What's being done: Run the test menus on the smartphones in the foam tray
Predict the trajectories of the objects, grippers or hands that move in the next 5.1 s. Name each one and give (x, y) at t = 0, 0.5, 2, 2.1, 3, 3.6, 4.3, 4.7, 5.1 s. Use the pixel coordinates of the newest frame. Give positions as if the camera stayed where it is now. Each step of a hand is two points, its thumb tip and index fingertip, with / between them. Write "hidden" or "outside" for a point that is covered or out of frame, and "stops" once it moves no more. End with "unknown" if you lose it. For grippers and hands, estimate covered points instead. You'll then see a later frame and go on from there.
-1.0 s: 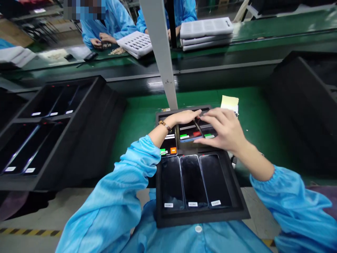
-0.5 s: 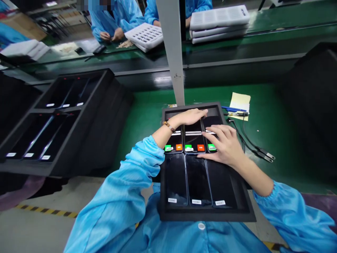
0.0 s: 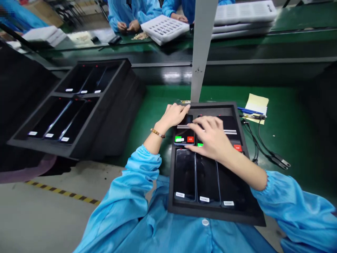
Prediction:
left hand: (190, 106)/(187, 116) (187, 106)/(189, 112) (172, 147)/(179, 143) (171, 142)/(178, 138) (188, 131)/(194, 130) (184, 122)/(192, 119) (175, 132)/(182, 131) (193, 123)/(193, 110) (195, 123)/(193, 110)
right hand: (187, 143)/(189, 124) (192, 152)/(191, 135) (232, 147)/(223, 138) (245, 144)/(236, 134) (244, 139)/(234, 133) (242, 146)/(231, 140) (241, 138)/(235, 131) (221, 127)/(233, 118) (217, 125)/(232, 116)

